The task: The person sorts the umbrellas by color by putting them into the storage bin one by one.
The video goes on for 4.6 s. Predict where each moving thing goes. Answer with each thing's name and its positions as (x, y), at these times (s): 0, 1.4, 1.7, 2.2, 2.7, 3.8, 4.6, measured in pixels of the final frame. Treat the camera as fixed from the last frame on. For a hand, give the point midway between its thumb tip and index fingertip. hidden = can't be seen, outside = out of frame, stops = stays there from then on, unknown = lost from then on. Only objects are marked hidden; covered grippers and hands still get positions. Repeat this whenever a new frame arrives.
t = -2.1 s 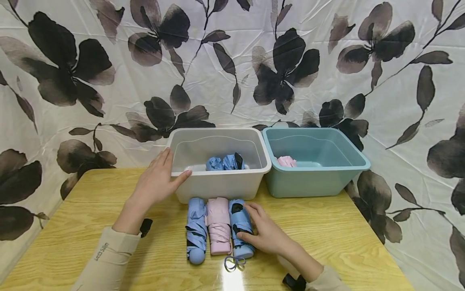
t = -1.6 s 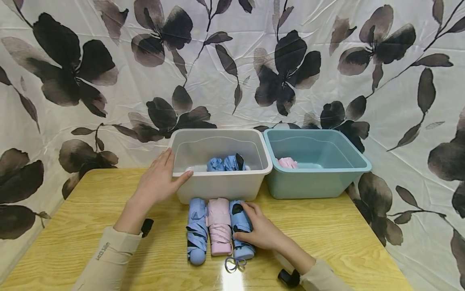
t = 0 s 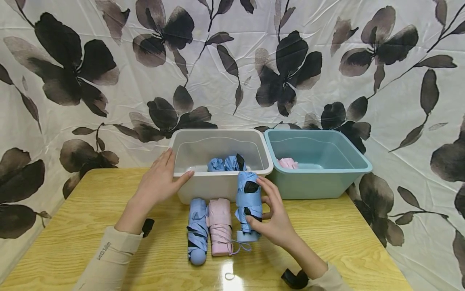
blue folded umbrella with flat handle: (248, 206) (222, 136) (211, 144) (201, 156) (200, 163) (195, 167) (197, 167)
right hand: (245, 197) (216, 126) (204, 134) (192, 149) (190, 160) (189, 168) (195, 150)

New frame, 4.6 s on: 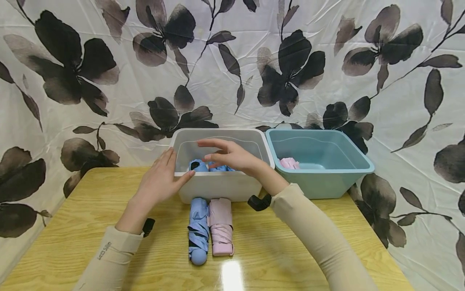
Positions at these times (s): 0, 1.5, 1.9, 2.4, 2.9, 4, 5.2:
pink folded umbrella: (221, 227) (221, 227) (221, 228) (222, 228) (224, 228) (235, 220) (313, 150)
right hand: (195, 150) (209, 213) (206, 216) (208, 218) (213, 217) (226, 212) (304, 143)

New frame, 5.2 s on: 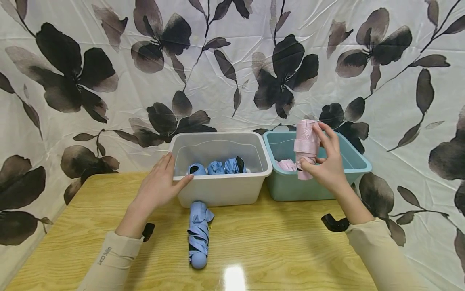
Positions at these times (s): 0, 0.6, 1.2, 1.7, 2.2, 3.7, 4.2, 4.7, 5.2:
pink folded umbrella: (307, 150) (313, 143) (305, 159) (300, 165) (304, 165) stops
right hand: (300, 143) (303, 137) (299, 158) (297, 167) (295, 162) (269, 169) (235, 196) (207, 211) (189, 216)

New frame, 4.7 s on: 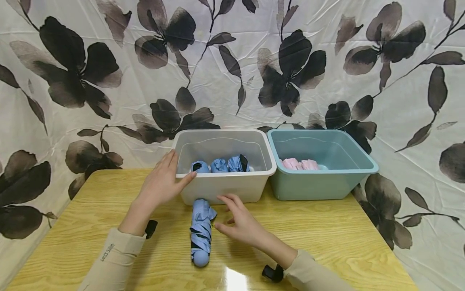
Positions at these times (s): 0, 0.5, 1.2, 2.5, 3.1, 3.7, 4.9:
blue folded umbrella with round handle: (201, 233) (201, 232) (203, 233) (225, 225) (252, 172) (253, 140) (246, 156)
right hand: (210, 209) (192, 214) (191, 219) (219, 209) (249, 160) (245, 128) (236, 153)

